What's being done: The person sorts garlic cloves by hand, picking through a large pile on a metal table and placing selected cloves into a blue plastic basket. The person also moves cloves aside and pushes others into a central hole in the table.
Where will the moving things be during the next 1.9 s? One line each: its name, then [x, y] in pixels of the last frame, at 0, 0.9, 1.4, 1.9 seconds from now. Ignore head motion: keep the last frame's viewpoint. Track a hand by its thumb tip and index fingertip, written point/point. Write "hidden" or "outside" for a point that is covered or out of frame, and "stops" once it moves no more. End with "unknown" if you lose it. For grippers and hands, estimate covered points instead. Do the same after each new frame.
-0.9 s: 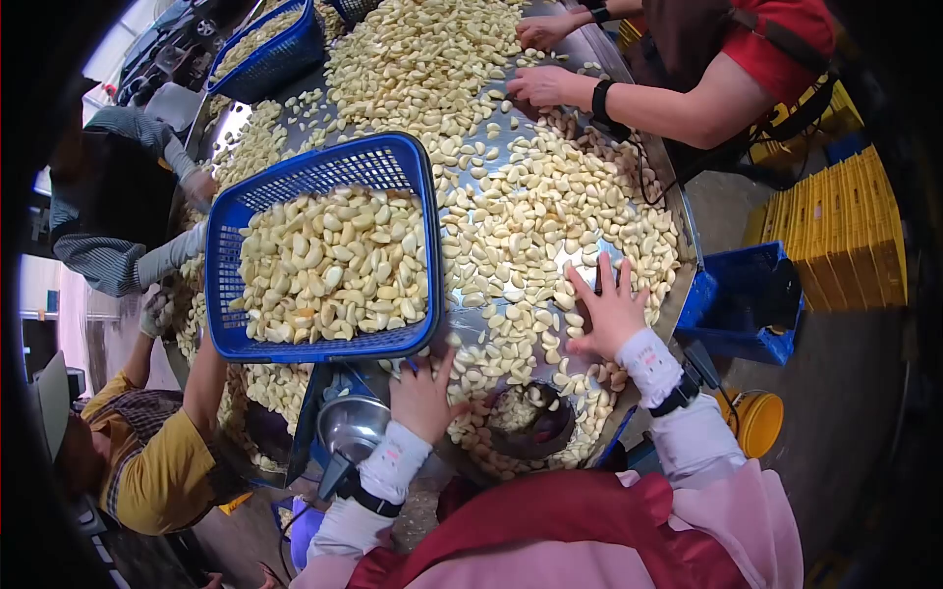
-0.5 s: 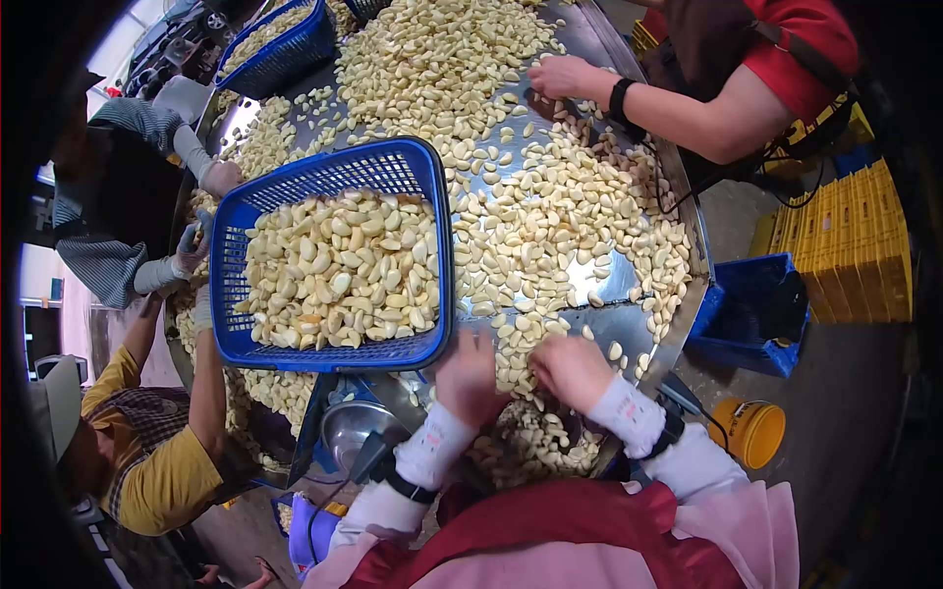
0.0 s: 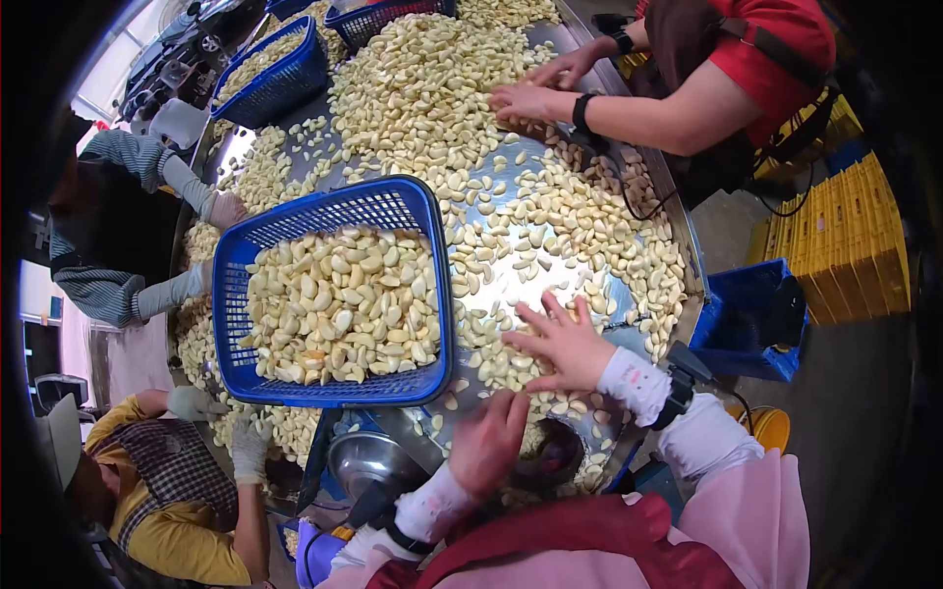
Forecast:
bunch of peeled garlic cloves: [516, 361] [526, 398] [521, 409] [544, 386]
peeled garlic clove: hidden hidden [488, 329] [817, 387]
left hand: [501, 410]/[502, 393] [498, 386]/[499, 367] [500, 390]/[489, 379] [532, 370]/[524, 336]
right hand: [531, 355]/[516, 303] [530, 368]/[527, 356] [484, 344]/[500, 345] [582, 350]/[574, 364]

